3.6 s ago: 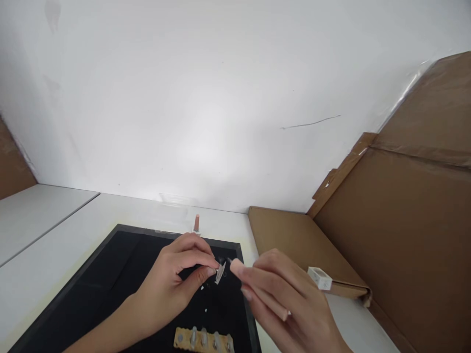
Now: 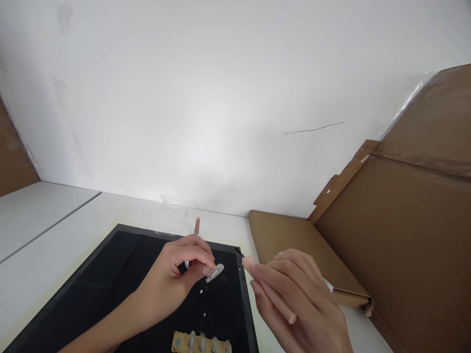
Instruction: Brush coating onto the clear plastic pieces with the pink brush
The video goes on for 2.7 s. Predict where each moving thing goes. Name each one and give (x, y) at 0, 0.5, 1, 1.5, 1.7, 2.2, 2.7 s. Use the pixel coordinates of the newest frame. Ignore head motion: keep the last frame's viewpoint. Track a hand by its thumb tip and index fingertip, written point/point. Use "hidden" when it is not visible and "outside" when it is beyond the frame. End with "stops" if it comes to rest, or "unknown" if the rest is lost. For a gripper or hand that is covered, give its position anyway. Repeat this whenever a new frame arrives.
pink-handled brush: (266, 286) (260, 314) (231, 319) (252, 314) (268, 307) (265, 308) (242, 315)
clear plastic nail tip on a small holder: (215, 273) (213, 278) (214, 282) (213, 287) (206, 268) (213, 267) (214, 272)
left hand: (210, 259)/(217, 277) (206, 262)/(214, 282) (204, 265)/(215, 286) (206, 269)/(214, 290) (206, 265)/(207, 276) (211, 265)/(215, 275) (213, 269)/(213, 278)
right hand: (260, 282)/(242, 273) (249, 293)/(231, 288) (243, 301)/(225, 301) (250, 297)/(234, 291) (264, 288)/(244, 278) (265, 299)/(240, 279) (245, 302)/(219, 297)

